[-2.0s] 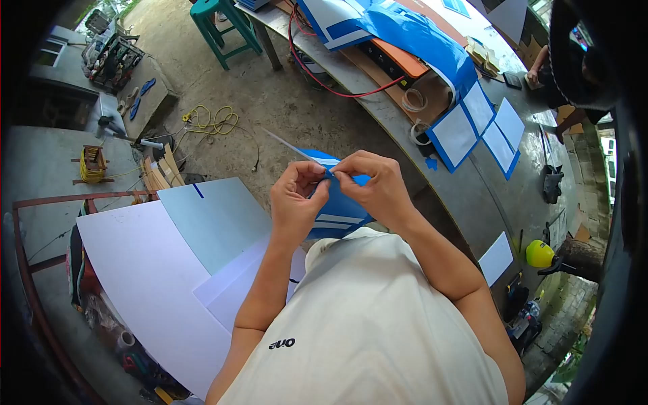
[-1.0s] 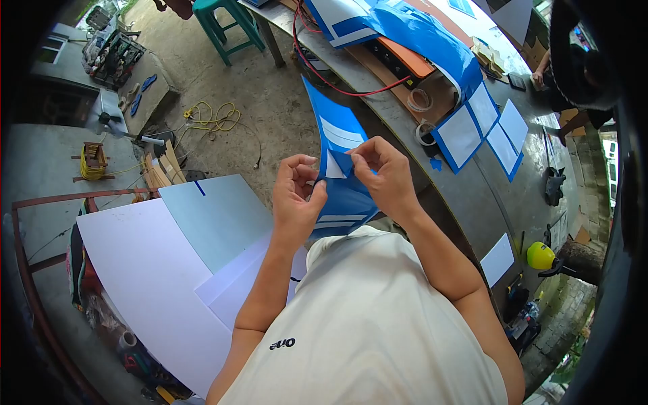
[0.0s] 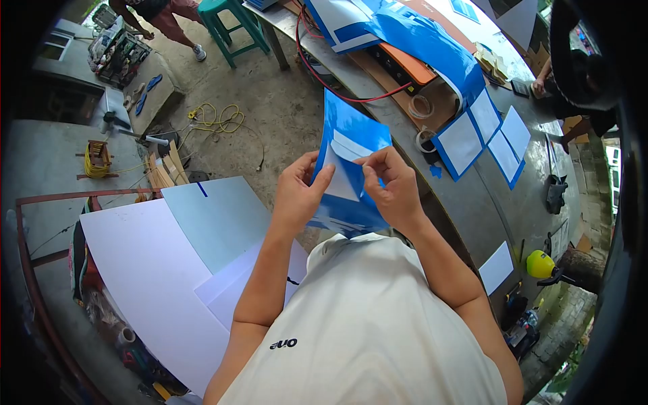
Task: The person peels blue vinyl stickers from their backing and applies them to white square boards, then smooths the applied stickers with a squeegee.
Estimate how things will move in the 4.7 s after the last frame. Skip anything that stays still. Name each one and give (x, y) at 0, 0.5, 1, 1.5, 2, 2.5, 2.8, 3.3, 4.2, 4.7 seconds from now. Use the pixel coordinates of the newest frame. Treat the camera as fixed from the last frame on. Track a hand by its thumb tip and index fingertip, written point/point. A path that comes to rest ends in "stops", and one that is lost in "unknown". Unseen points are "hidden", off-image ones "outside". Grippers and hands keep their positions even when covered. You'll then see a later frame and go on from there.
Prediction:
blue square vinyl sticker with tape strips: (356, 157) (366, 157) (358, 146) (361, 137) (354, 128) (359, 130) (366, 127) (363, 126) (367, 140) (368, 126)
blue and white sticker backing sheet: (346, 177) (353, 174) (351, 169) (348, 161) (340, 133) (345, 125) (334, 125) (335, 123) (335, 131) (333, 134)
left hand: (331, 169)/(331, 160) (338, 162)/(333, 156) (349, 166)/(342, 158) (330, 160)/(329, 161) (334, 141)/(336, 139) (342, 150)/(343, 153) (331, 144)/(338, 141) (340, 148)/(339, 137) (350, 156)/(350, 146) (352, 154)/(353, 149)
right hand: (368, 166)/(370, 164) (378, 175)/(380, 170) (357, 161)/(361, 152) (372, 149)/(375, 149) (363, 168)/(366, 160) (360, 138)/(365, 134) (375, 128)/(377, 130) (367, 152)/(373, 145) (364, 160)/(366, 146) (370, 154)/(374, 150)

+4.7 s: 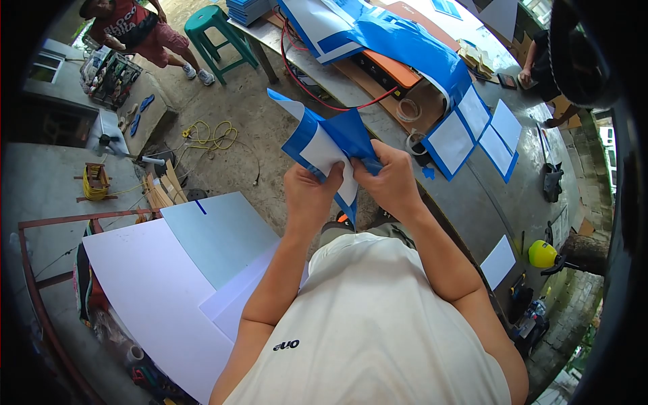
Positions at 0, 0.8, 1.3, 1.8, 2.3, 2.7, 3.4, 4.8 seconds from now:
blue square vinyl sticker with tape strips: (352, 137) (382, 133) (395, 127) (400, 121) (406, 117) (412, 118) (429, 130) (543, 279)
blue and white sticker backing sheet: (319, 147) (315, 140) (317, 139) (315, 134) (314, 131) (315, 132) (323, 136) (464, 112)
left hand: (339, 165)/(339, 160) (314, 156)/(317, 151) (310, 151)/(313, 147) (302, 148)/(304, 144) (296, 145)/(297, 140) (292, 144)/(295, 142) (296, 151)/(296, 144) (459, 88)/(456, 84)
right hand: (356, 163)/(361, 159) (392, 149)/(385, 140) (415, 140)/(407, 128) (427, 131)/(419, 120) (435, 125)/(429, 114) (445, 127)/(439, 115) (468, 141)/(463, 128) (546, 282)/(546, 279)

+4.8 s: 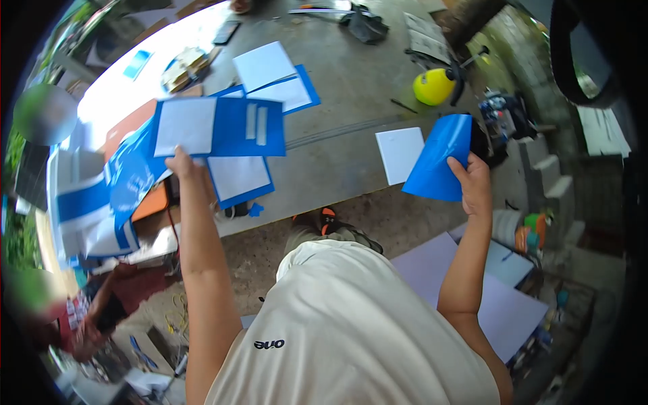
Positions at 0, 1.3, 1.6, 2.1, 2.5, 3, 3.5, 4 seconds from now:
blue square vinyl sticker with tape strips: (441, 160) (345, 214) (342, 282) (337, 316) (348, 343) (336, 347) (331, 331) (336, 318)
yellow pump spray bottle: (436, 86) (436, 87) (441, 94) (407, 275) (402, 306) (412, 292) (417, 286) (446, 207)
left hand: (180, 144)/(178, 142) (336, 230)/(325, 222) (337, 299)/(326, 293) (338, 326)/(329, 320) (342, 350)/(337, 345) (328, 356)/(321, 353) (321, 343)/(313, 339) (330, 323)/(322, 317)
right hand: (449, 159)/(447, 152) (456, 70)/(448, 78) (453, 71)/(449, 84) (409, 281)/(419, 269) (399, 327)/(407, 309) (406, 312)/(412, 297) (416, 300)/(419, 289) (473, 195)/(470, 195)

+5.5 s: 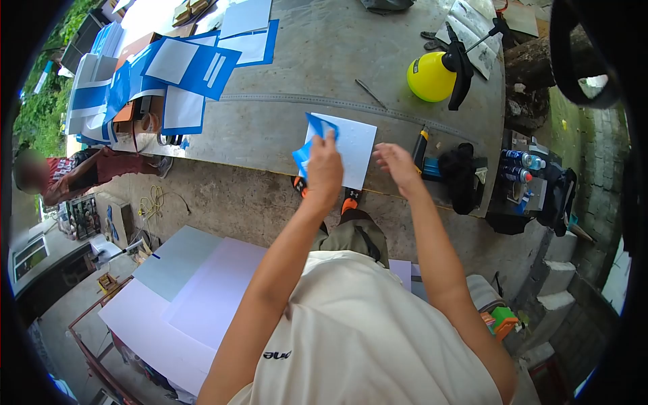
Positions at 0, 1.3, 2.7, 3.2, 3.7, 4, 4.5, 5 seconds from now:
blue square vinyl sticker with tape strips: (315, 145) (339, 149) stops
left hand: (329, 150)/(329, 131) (307, 160)/(302, 163) (311, 159)/(304, 162) stops
right hand: (382, 143)/(377, 146) (363, 149)/(370, 148) stops

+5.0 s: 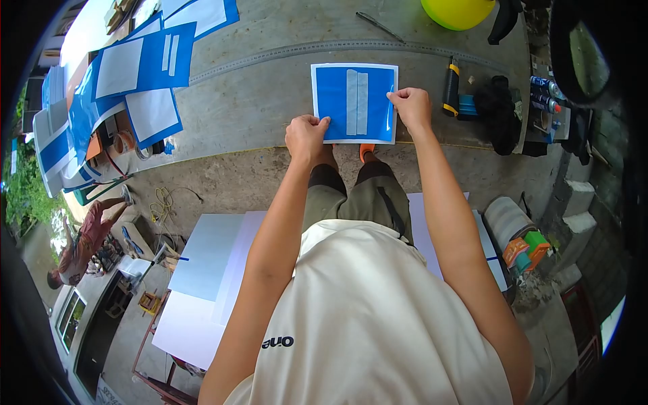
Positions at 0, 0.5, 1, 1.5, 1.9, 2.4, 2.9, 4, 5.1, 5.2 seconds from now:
left hand: (327, 120)/(318, 125) (328, 120)/(317, 125) (328, 119)/(317, 126) (329, 121)/(318, 126) (329, 121)/(318, 126) (330, 121)/(318, 126) (330, 121)/(317, 127) (326, 126)/(313, 128) (350, 173)/(354, 151) (351, 169)/(354, 147)
right hand: (388, 95)/(393, 99) (388, 95)/(394, 99) (388, 95)/(394, 99) (387, 95)/(394, 99) (387, 94)/(393, 99) (388, 95)/(398, 97) (389, 98)/(397, 98) (389, 101)/(397, 98) (472, 117)/(474, 119) (485, 116)/(487, 118)

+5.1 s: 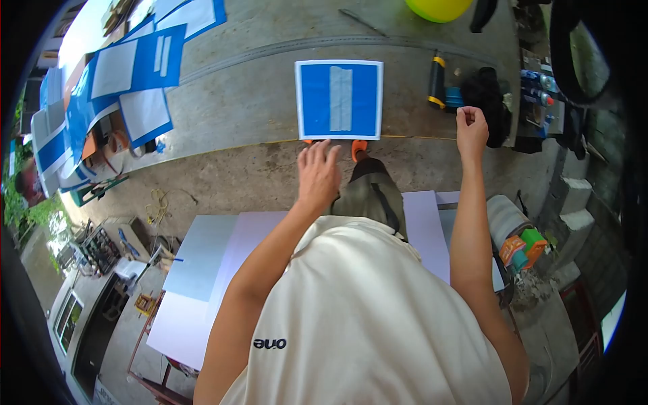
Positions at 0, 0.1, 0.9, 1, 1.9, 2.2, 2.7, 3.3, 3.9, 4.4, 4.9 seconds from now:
black-handled metal squeegee: (507, 100) (507, 100) (506, 102) (505, 100) (421, 143) (447, 163) (393, 150) (340, 100) (342, 168) (346, 125) (316, 122)
left hand: (335, 167)/(338, 146) (336, 163)/(338, 141) (317, 155)/(312, 137) (318, 151)/(313, 133) (318, 111)/(318, 92) (330, 145)/(328, 127) (300, 135)/(299, 119) (311, 83)/(329, 74) (310, 88)/(326, 82) (309, 89)/(325, 83) (295, 86)/(310, 79)
right hand: (458, 109)/(462, 111) (473, 108)/(475, 110) (499, 115)/(513, 105) (499, 114)/(510, 105) (421, 162)/(441, 145) (442, 178)/(462, 159) (396, 169)/(416, 147) (349, 118)/(363, 101) (351, 185)/(363, 168) (360, 143)/(369, 125) (330, 134)/(340, 115)

